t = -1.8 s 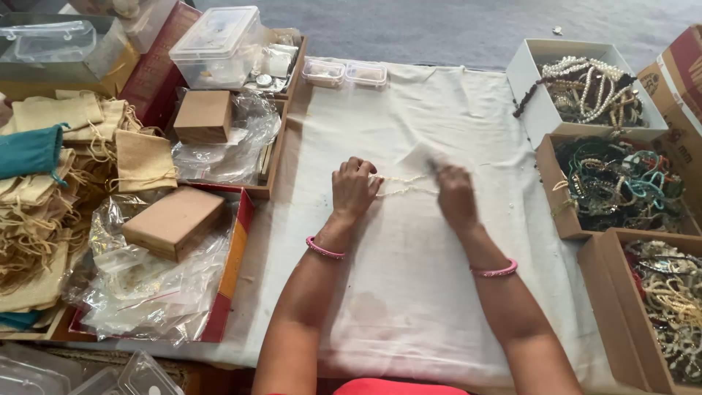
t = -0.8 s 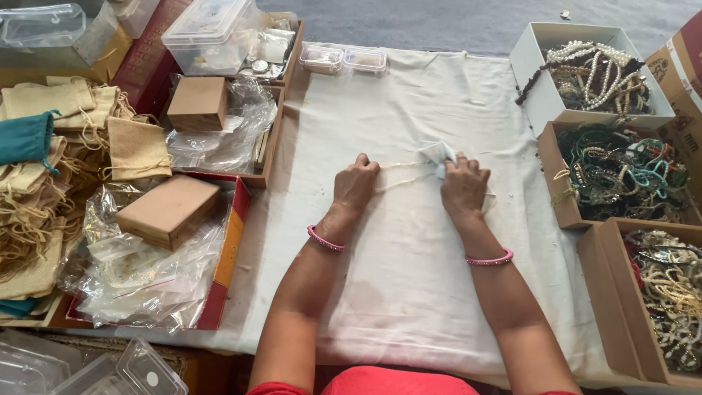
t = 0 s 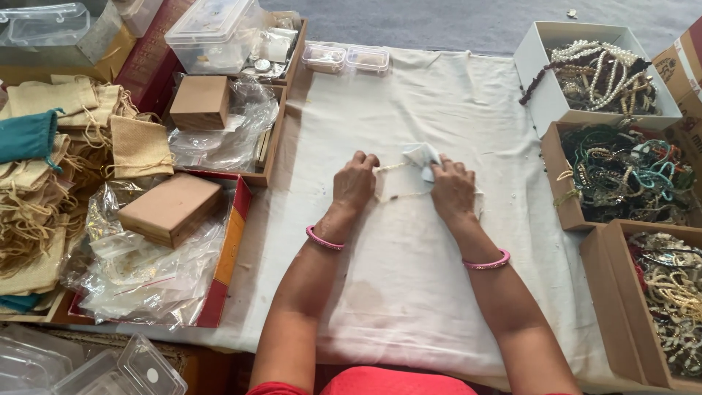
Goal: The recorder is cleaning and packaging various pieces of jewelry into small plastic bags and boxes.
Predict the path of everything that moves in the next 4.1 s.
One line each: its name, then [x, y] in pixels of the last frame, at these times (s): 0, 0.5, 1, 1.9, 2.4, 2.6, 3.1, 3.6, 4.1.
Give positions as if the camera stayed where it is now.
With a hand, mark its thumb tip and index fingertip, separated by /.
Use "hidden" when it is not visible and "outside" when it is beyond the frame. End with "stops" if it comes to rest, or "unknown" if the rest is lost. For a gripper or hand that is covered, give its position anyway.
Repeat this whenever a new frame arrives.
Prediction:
white wiping cloth: [423, 160] [411, 167] [403, 175] [419, 167] [412, 169] [446, 160] [425, 156] [414, 168] [411, 167]
cream bead necklace: [397, 182] [394, 188] [393, 178] [392, 160] [393, 155] [407, 158] [374, 152] [383, 163] [393, 177]
left hand: [370, 169]/[375, 164] [380, 176]/[384, 172] [379, 176]/[383, 172] [392, 182]/[390, 176] [392, 183]/[399, 181] [397, 186]/[400, 162] [373, 172]/[383, 158] [369, 172]/[367, 166] [382, 175]/[385, 170]
right hand: [436, 172]/[428, 164] [420, 181]/[403, 170] [420, 178]/[400, 167] [433, 175]/[422, 170] [422, 178]/[409, 172] [450, 171]/[448, 165] [427, 171]/[435, 153] [435, 174]/[414, 155] [429, 172]/[415, 161]

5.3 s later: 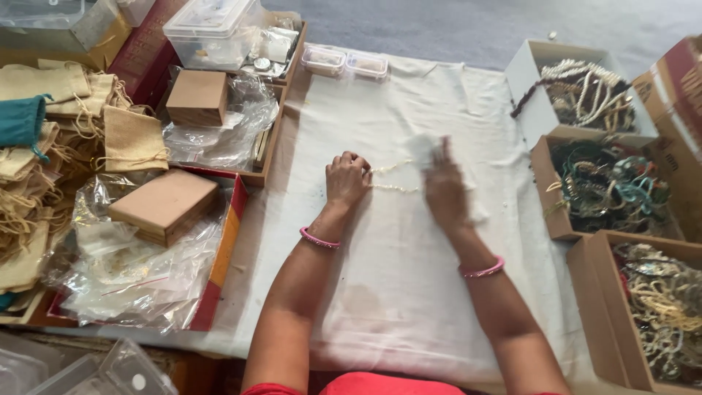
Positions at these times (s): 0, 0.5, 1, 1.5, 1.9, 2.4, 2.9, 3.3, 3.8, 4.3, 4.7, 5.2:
white wiping cloth: [429, 155] [432, 164] [393, 164] [441, 157] [414, 174] [453, 156] [423, 168] [439, 150] [438, 156] [414, 148] [408, 149] [420, 152]
cream bead necklace: [397, 178] [383, 176] [406, 175] [401, 171] [419, 170] [403, 175] [384, 179] [404, 177] [399, 177] [392, 161] stops
left hand: [370, 172]/[367, 169] [368, 172]/[365, 169] [368, 173]/[363, 168] [367, 169]/[366, 166] [373, 176]/[365, 166] [369, 174]/[365, 169] [368, 175]/[362, 167] [373, 174]/[363, 170] [373, 173]/[365, 168] [365, 363]/[368, 352] [339, 391]/[323, 372] outside/[327, 383]
right hand: [424, 171]/[434, 149] [395, 178]/[406, 151] [403, 181]/[387, 161] [448, 170]/[438, 160] [374, 196]/[375, 166] [437, 170]/[446, 152] [395, 180]/[406, 157] [442, 165]/[432, 143] [426, 172]/[438, 156] [428, 156]/[421, 146] [423, 160]/[414, 149] [433, 165]/[424, 152]

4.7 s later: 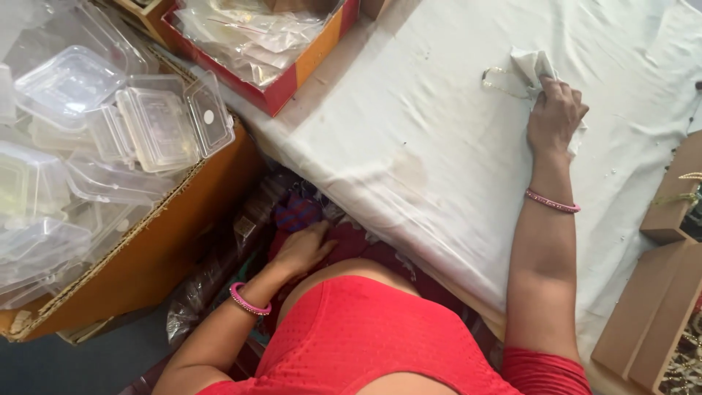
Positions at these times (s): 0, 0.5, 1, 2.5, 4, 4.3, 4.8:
white wiping cloth: [535, 72] [546, 84] [552, 93] [561, 102] [606, 107] [534, 85] [536, 86]
cream bead necklace: [505, 81] [505, 81] [505, 81] [505, 81] [531, 118] [543, 111] [496, 100]
left hand: [335, 243]/[331, 224] [321, 204]/[328, 198] [249, 139]/[246, 129] [676, 110]/[674, 105] [505, 87]/[494, 85] [501, 78]/[490, 76] [497, 72]/[491, 64]
right hand: [543, 93]/[542, 76] [550, 104]/[551, 86] [559, 108]/[558, 94] [560, 120]/[555, 102] [594, 123]/[600, 116] [529, 102]/[518, 81] [557, 101]/[548, 77]

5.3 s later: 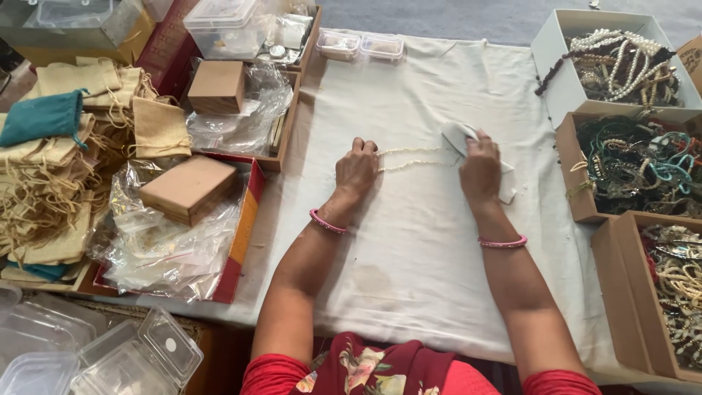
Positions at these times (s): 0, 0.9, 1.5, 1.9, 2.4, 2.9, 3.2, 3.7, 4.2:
white wiping cloth: [462, 142] [427, 158] [419, 154] [461, 143] [473, 145] [467, 149] [441, 145] [472, 142] [459, 156]
cream bead necklace: [415, 158] [442, 154] [423, 156] [411, 156] [425, 147] [428, 160] [418, 163] [423, 152] [426, 160]
left hand: [373, 151]/[372, 150] [394, 168]/[388, 163] [390, 166]/[383, 150] [378, 157]/[378, 135] [393, 166]/[396, 167] [397, 172]/[406, 174] [388, 164]/[394, 155] [382, 160]/[385, 154] [405, 181]/[411, 164]
right hand: [469, 149]/[467, 142] [415, 163]/[401, 155] [410, 168]/[410, 150] [461, 156]/[464, 151] [471, 153]/[472, 152] [477, 157]/[480, 154] [455, 153]/[457, 148] [477, 157]/[480, 144] [474, 156]/[473, 158]

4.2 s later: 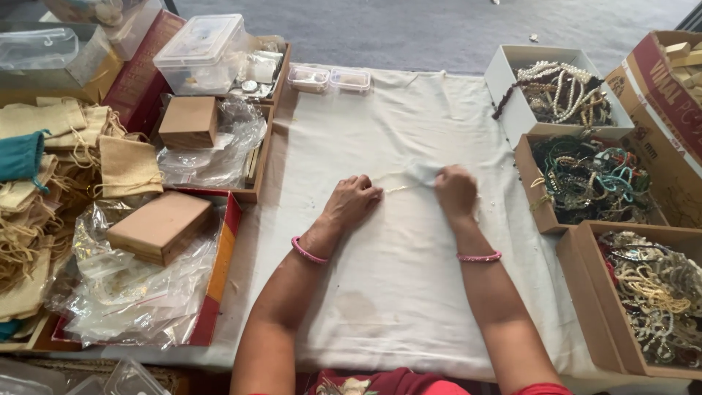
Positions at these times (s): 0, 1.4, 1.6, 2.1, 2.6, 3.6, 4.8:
white wiping cloth: [427, 176] [428, 166] [431, 161] [430, 164] [418, 166] [392, 165] [464, 177]
cream bead necklace: [396, 182] [403, 187] [384, 173] [392, 179] [376, 178] [379, 180] [371, 182]
left hand: [379, 203]/[383, 186] [379, 202]/[393, 191] [356, 181]/[356, 173] [366, 184]/[369, 181] [382, 199]/[383, 201] [379, 200]/[369, 196] [355, 161]/[369, 153]
right hand: [441, 175]/[440, 177] [432, 174]/[427, 165] [438, 170]/[438, 159] [434, 173]/[432, 168] [417, 178]/[413, 172] [391, 184]/[396, 171] [390, 187]/[396, 187]

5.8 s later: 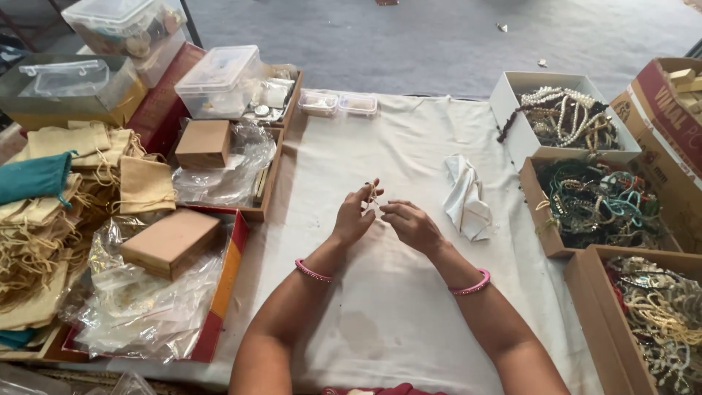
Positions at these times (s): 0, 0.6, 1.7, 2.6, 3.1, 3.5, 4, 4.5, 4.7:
cream bead necklace: [373, 202] [374, 209] [383, 207] [392, 221] [388, 222] [389, 222] [390, 217] [381, 212] [376, 212]
small clear plastic bag: hidden hidden hidden hidden hidden [251, 164] [363, 192] [372, 200] [375, 202]
left hand: [372, 209]/[376, 178] [376, 208]/[381, 188] [376, 204]/[378, 200] [375, 190]/[366, 194] [286, 164]/[248, 169] [290, 160]/[271, 168] [372, 192]/[372, 188] [374, 201]/[369, 201] [368, 197]/[372, 196]
right hand: [388, 217]/[384, 215] [384, 221]/[383, 217] [386, 211]/[390, 201] [393, 215]/[389, 206] [391, 218]/[387, 211] [392, 219]/[387, 211] [390, 216]/[388, 208] [386, 211]/[384, 204] [381, 218]/[377, 211]

